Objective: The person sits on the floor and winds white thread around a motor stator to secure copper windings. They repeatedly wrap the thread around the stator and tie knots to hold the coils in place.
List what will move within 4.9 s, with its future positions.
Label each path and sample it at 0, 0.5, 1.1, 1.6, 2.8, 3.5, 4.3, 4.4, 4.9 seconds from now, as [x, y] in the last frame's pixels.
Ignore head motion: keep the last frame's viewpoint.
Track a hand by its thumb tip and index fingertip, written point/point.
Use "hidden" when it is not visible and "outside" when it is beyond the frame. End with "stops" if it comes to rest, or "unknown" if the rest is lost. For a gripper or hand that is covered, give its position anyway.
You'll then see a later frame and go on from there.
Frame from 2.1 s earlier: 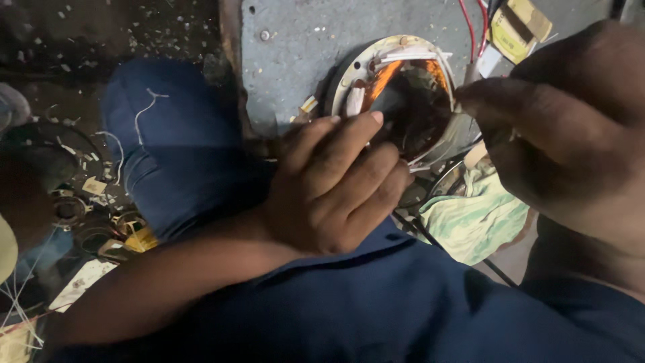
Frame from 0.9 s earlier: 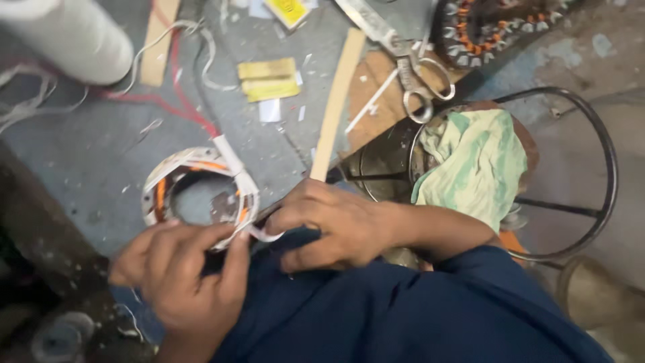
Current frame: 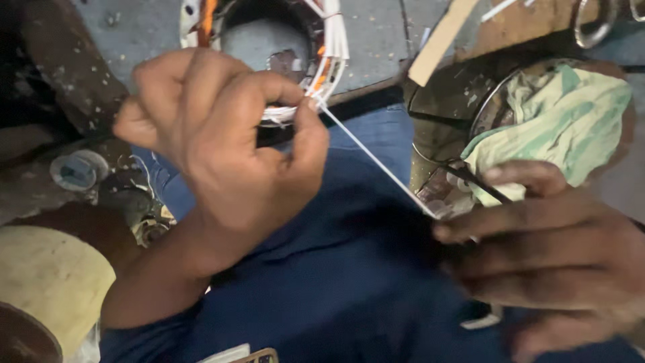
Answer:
motor stator with copper windings and lead wires: [262, 45] [259, 51] [259, 51] [261, 46] [262, 51] [263, 44] [302, 52] [303, 52] [306, 46]
length of white thread: [379, 161] [454, 147] [405, 211] [377, 206] [366, 191] [364, 204] hidden hidden hidden
thin copper wire needle: hidden hidden hidden hidden hidden hidden [402, 56] [396, 54] [378, 60]
left hand: [293, 120]/[288, 112] [305, 118]/[285, 112] [302, 115]/[288, 111] [311, 108]/[288, 105] [319, 125]/[297, 103] [278, 114]/[255, 86] [275, 113]/[277, 58] [282, 109]/[283, 51] [290, 113]/[270, 48]
right hand: [516, 352]/[471, 298] [468, 176]/[472, 170] [394, 169]/[396, 157] [331, 105]/[348, 98] [433, 135]/[421, 136] [449, 332]/[432, 319] [433, 56]/[429, 46] [423, 54]/[422, 50] [416, 61]/[389, 63]

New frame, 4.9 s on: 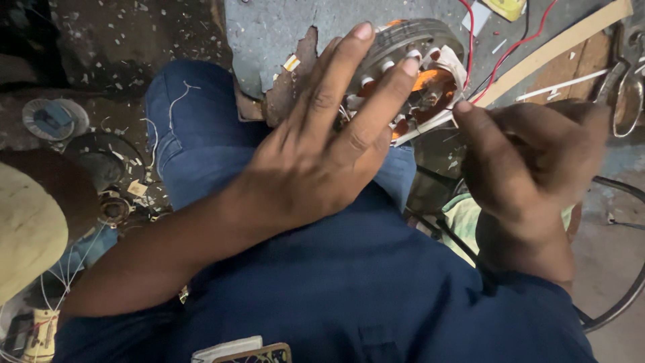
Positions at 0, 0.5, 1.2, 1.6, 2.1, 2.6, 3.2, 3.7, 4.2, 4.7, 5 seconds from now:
motor stator with copper windings and lead wires: [405, 81] [400, 70] [370, 50] [363, 53] [361, 46] [363, 51] [359, 54] [354, 52] [352, 49] [352, 55] [354, 50]
length of white thread: hidden hidden [422, 103] [395, 158] [404, 211] [401, 178] [426, 248] [375, 232] [384, 221] [384, 211] [368, 222]
left hand: [357, 129]/[388, 73] [363, 135]/[358, 121] [349, 114]/[375, 96] [344, 118]/[380, 100] [343, 119]/[369, 105] [343, 113]/[378, 99] [336, 116]/[371, 102] [331, 120]/[364, 103] [326, 122]/[360, 107] [363, 125]/[363, 117] [370, 130]/[370, 114]
right hand: [470, 120]/[459, 115] [467, 114]/[450, 106] [410, 129]/[394, 121] [396, 223]/[410, 213] outside [482, 311]/[442, 274] [396, 181]/[401, 169] [368, 130]/[397, 114] [440, 219]/[425, 209] [436, 220]/[435, 223] [430, 191]/[435, 197]

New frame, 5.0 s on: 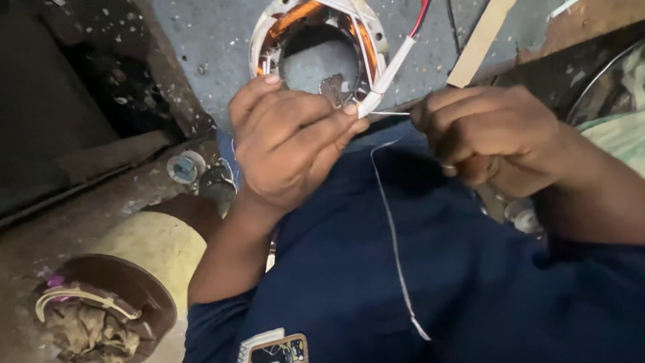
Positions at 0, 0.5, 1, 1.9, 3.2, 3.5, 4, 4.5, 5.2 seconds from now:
motor stator with copper windings and lead wires: [319, 56] [326, 55] [325, 55] [371, 66] [382, 57] [381, 54] [340, 34] [331, 36] [332, 49]
length of white thread: [389, 220] [410, 236] [388, 238] [409, 196] hidden hidden [429, 56] [446, 90] [451, 202]
thin copper wire needle: hidden hidden hidden hidden [425, 73] [423, 82] [391, 115] [396, 124] hidden
left hand: [369, 125]/[357, 112] [343, 124]/[331, 92] [355, 110]/[326, 93] [349, 126]/[344, 116] [337, 113]/[333, 117] [339, 112]/[334, 111] [347, 98]/[316, 71] [349, 126]/[367, 94] [345, 129]/[366, 98]
right hand: [449, 174]/[468, 173] [407, 191]/[424, 179] [434, 118]/[449, 101] outside [490, 63]/[443, 62] [486, 71]/[438, 66] [442, 101]/[410, 101] [411, 159]/[423, 154] outside

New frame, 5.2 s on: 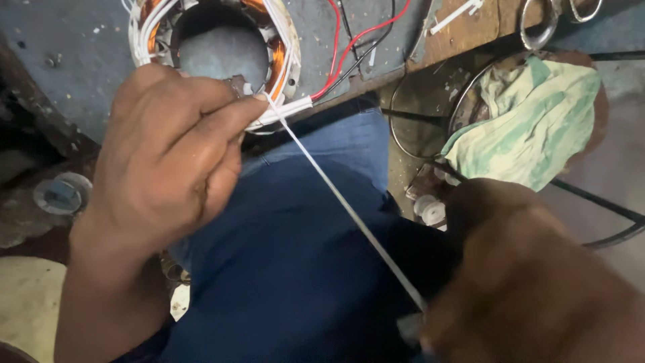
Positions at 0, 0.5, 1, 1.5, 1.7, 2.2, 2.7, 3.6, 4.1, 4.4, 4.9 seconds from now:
motor stator with copper windings and lead wires: [215, 52] [211, 54] [208, 54] [206, 55] [205, 56] [213, 57] [216, 56] [223, 47] [216, 37] [211, 37] [211, 40]
length of white thread: [345, 204] [431, 173] [281, 267] [306, 227] [322, 217] [341, 228] [331, 229] [341, 188] [364, 206] [439, 259] [345, 175]
left hand: [239, 137]/[255, 105] [236, 137]/[258, 100] [226, 126]/[247, 96] [229, 123]/[247, 99] [237, 125]/[249, 101] [234, 134]/[251, 102] [284, 149]/[260, 104] [285, 131]/[271, 103] [225, 102]/[220, 85] [238, 98]/[220, 84] [241, 99]/[197, 66]
right hand: [548, 348]/[482, 337] [415, 170]/[408, 171] [297, 100]/[281, 83] [305, 99]/[268, 83] [313, 95]/[286, 83] [308, 134]/[320, 124] [389, 118]/[379, 136] [380, 153]/[378, 148] [320, 171]/[331, 166] [383, 255]/[383, 210] outside

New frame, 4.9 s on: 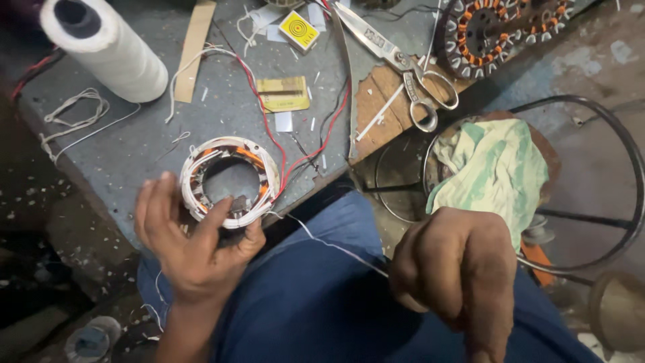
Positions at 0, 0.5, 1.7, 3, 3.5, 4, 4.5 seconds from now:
motor stator with copper windings and lead wires: [230, 184] [250, 184] [231, 182] [228, 182] [233, 174] [238, 168] [230, 182]
length of white thread: [333, 246] hidden [300, 197] [332, 221] [281, 216] [292, 200] [352, 216]
left hand: [252, 213]/[224, 200] [258, 209]/[238, 210] [253, 200]/[227, 203] [252, 202]/[227, 201] [260, 206]/[229, 198] [262, 208]/[237, 188] [251, 204]/[219, 203]
right hand: [497, 342]/[490, 352] [325, 162]/[312, 164] [291, 235]/[284, 226] [349, 198]/[345, 191] [333, 243]/[335, 242] [345, 209]/[352, 218] [402, 202]/[392, 200]

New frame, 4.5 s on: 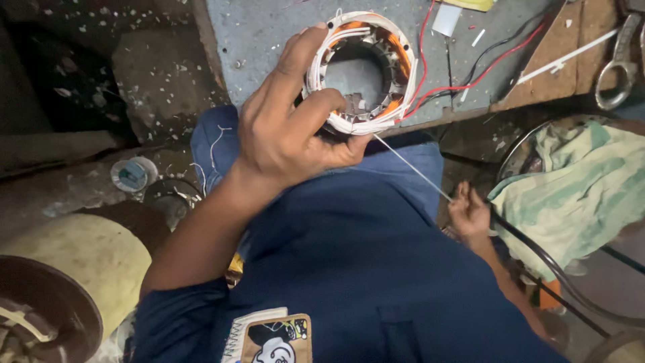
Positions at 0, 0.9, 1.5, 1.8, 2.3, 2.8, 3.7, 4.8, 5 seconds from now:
motor stator with copper windings and lead wires: [358, 74] [358, 76] [358, 80] [363, 80] [362, 80] [348, 72] [344, 89] [350, 76] [350, 76]
length of white thread: [413, 169] hidden hidden [381, 161] [381, 161] [381, 161] [403, 118] [375, 168] [375, 168]
left hand: [369, 113]/[334, 95] [364, 134]/[382, 135] [367, 145]/[397, 132] [403, 175]/[369, 133] [379, 159]/[423, 195] [351, 158]/[365, 121] [340, 152]/[333, 163] [355, 148]/[335, 164] [354, 150]/[335, 164]
right hand: [475, 178]/[465, 171] [462, 154]/[462, 116] [470, 138]/[486, 114] [414, 100]/[405, 86] [409, 157]/[421, 128] [355, 224]/[348, 179] [387, 125]/[388, 106] [459, 96]/[450, 90] [452, 48]/[434, 42]

